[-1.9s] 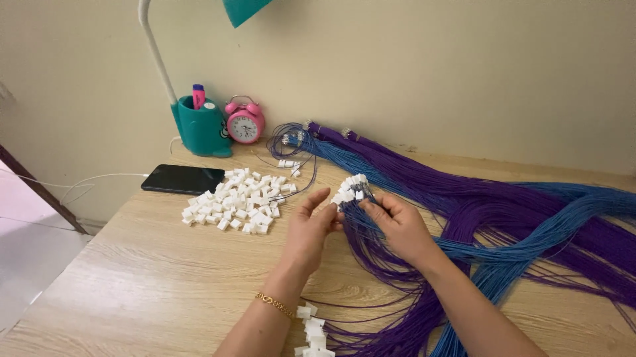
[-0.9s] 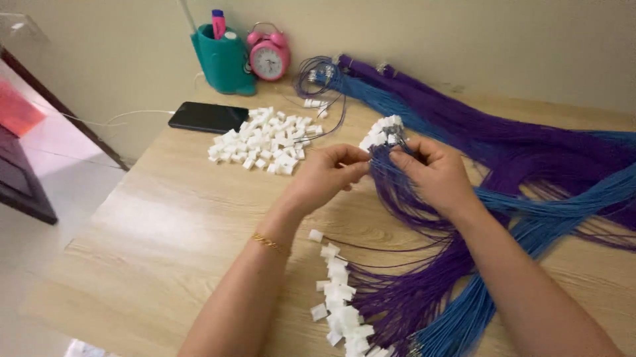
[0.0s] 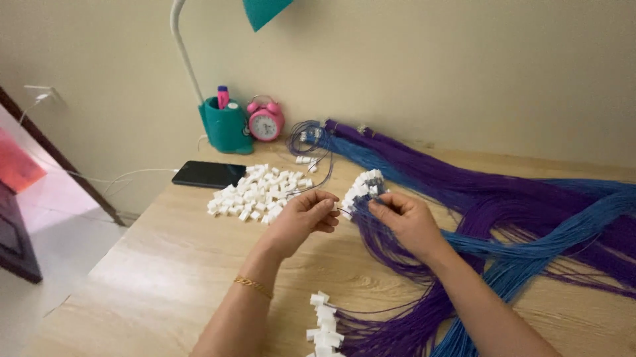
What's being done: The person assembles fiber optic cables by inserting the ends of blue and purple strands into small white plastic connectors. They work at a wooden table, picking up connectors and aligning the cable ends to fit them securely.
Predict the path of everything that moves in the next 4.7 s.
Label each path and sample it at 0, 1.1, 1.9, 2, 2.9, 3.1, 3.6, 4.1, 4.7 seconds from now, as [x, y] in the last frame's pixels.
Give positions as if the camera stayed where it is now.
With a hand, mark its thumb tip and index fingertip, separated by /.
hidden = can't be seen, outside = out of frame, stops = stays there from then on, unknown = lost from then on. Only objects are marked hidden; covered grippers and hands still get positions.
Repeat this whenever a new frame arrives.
purple strand with white connector: [336, 206] [351, 209] [355, 209] [352, 206] [354, 205] [353, 205] hidden hidden hidden
purple strand with white connector: [321, 297] [321, 297] [321, 297] [321, 297] [321, 297] [321, 297] [321, 297] [327, 233] [353, 209]
left hand: [332, 202]/[337, 199] [347, 201]/[356, 204] [355, 202]/[359, 206] [351, 200]/[354, 203] [358, 203]/[360, 204] [358, 206]/[360, 208] [316, 315]/[331, 282] [327, 237]/[337, 225] [351, 210]/[356, 201]

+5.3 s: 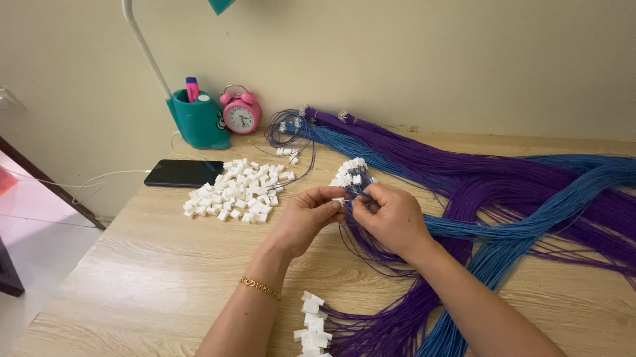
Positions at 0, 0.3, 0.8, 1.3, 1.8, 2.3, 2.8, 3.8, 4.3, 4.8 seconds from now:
bunch of blue cable strands: [367, 197] [365, 197] [368, 196] [367, 196] [369, 196] [369, 197] [366, 200] [352, 251] [374, 195] [368, 201]
purple strand with white connector: [339, 200] [341, 201] [341, 202] [342, 202] [344, 201] [346, 204] [347, 204] [335, 200] [326, 214] [326, 214]
left hand: [340, 204]/[343, 192] [343, 206]/[344, 192] [344, 208]/[346, 194] [345, 207]/[346, 194] [345, 204]/[346, 193] [345, 204]/[347, 195] [347, 206]/[349, 196] [331, 203]/[332, 194] [325, 282]/[323, 266] [326, 310]/[328, 314]
right hand: [358, 201]/[363, 208] [356, 202]/[364, 208] [359, 202]/[364, 207] [359, 203]/[365, 208] [358, 201]/[364, 203] [354, 203]/[358, 207] [354, 203]/[358, 209] [354, 265]/[354, 258] [354, 199]/[359, 195] [355, 206]/[352, 207]

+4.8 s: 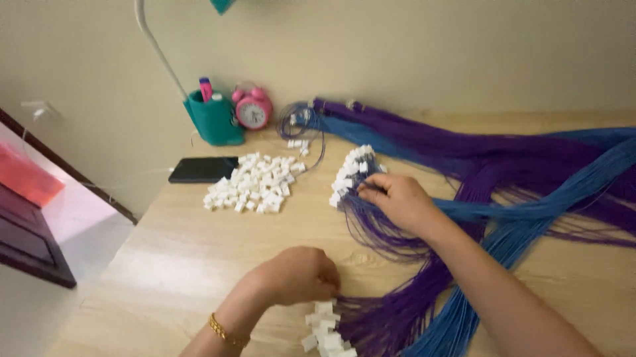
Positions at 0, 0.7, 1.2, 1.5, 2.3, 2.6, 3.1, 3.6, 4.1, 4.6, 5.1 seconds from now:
bunch of blue cable strands: [374, 186] [365, 174] [369, 179] [371, 187] [379, 178] [376, 176] [367, 182] [369, 169] [363, 176] [373, 175] [373, 177]
purple strand with white connector: [330, 276] [341, 269] [343, 196] [345, 197] [344, 182] [346, 182] [350, 185] [346, 175] [350, 174] hidden hidden
purple strand with white connector: hidden hidden hidden [345, 208] [339, 198] [340, 198] [343, 200] [339, 191] [335, 181] [344, 188] [343, 191]
left hand: [333, 291]/[337, 295] [339, 267]/[339, 273] [346, 199]/[351, 191] [349, 193]/[354, 187] [343, 181]/[346, 173] [343, 181]/[346, 174] [350, 184]/[350, 179] [347, 182]/[344, 173] [349, 177]/[349, 171] [341, 174]/[352, 170] [342, 173]/[347, 170]
right hand: [360, 192]/[358, 193] [355, 179]/[358, 181] [354, 180]/[357, 177] [355, 189]/[357, 186] [364, 188]/[366, 187] [360, 188]/[364, 186] [355, 185]/[363, 185] [360, 172]/[362, 172] [359, 177]/[355, 181] stops

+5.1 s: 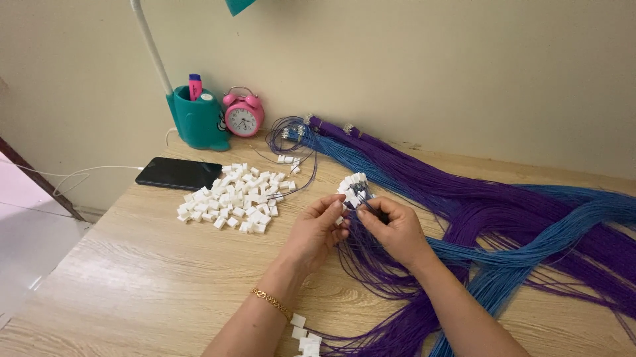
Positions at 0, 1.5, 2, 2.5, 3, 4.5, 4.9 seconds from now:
purple strand with white connector: [339, 220] [339, 226] [340, 228] [340, 229] [338, 229] [336, 233] [336, 234]
left hand: [341, 202]/[345, 198] [343, 200]/[339, 214] [342, 202]/[349, 204] stops

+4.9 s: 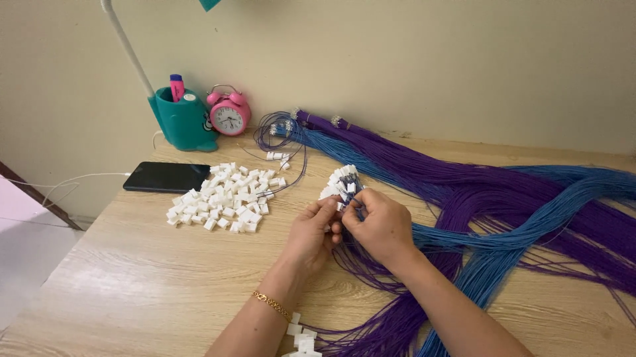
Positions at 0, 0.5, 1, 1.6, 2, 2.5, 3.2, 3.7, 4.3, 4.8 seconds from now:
bunch of blue cable strands: [358, 205] [356, 206] [355, 196] [362, 199] [348, 217] [354, 207] [369, 197] [367, 197] [367, 198] [362, 203]
purple strand with white connector: [327, 228] [322, 218] [316, 207] [322, 204] [326, 202] [330, 202] [335, 199] [338, 199] [341, 201] [341, 204]
left hand: [334, 201]/[339, 199] [333, 200]/[337, 197] [334, 196]/[331, 186] [330, 198]/[333, 192] [331, 206]/[316, 181] [321, 195]/[325, 182] [331, 199]/[333, 189] [332, 200]/[335, 188] [335, 202]/[337, 192] [336, 204]/[338, 194]
right hand: [350, 209]/[355, 209] [344, 207]/[349, 206] [346, 197]/[343, 196] [348, 200]/[346, 199] [338, 226]/[337, 227] [345, 212]/[345, 218] [355, 205]/[357, 209] [355, 206]/[356, 211] [355, 205]/[357, 209] [351, 208]/[352, 212]

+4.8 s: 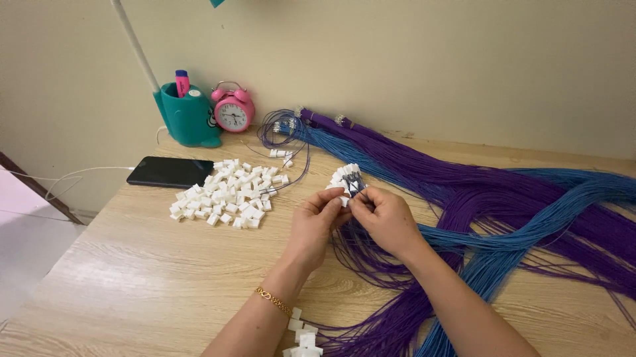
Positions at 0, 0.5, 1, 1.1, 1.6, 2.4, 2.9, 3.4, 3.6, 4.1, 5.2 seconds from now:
bunch of blue cable strands: [365, 200] [358, 194] [363, 198] [367, 199] [350, 217] [351, 215] [361, 203] [361, 207] [360, 207] [359, 208] [358, 212]
purple strand with white connector: [344, 201] [339, 194] [343, 193] [339, 199] [319, 236] [319, 236] hidden hidden hidden hidden hidden
purple strand with white connector: [296, 312] [296, 312] [296, 312] [296, 312] [296, 312] [295, 302] [325, 206] [330, 207] [330, 207] [331, 209] [336, 212]
left hand: [339, 201]/[341, 191] [334, 194]/[335, 183] [337, 192]/[341, 194] [339, 196]/[340, 197] [285, 312]/[305, 297] [285, 311]/[303, 295] [323, 215]/[325, 199] [325, 209]/[327, 199] [325, 210]/[327, 201] [327, 210]/[329, 201] [333, 213]/[335, 204]
right hand: [354, 205]/[355, 209] [351, 194]/[346, 195] [350, 196]/[348, 196] [354, 198]/[353, 198] [340, 221]/[339, 226] [341, 218]/[340, 221] [348, 206]/[348, 204] [347, 211]/[351, 212] stops

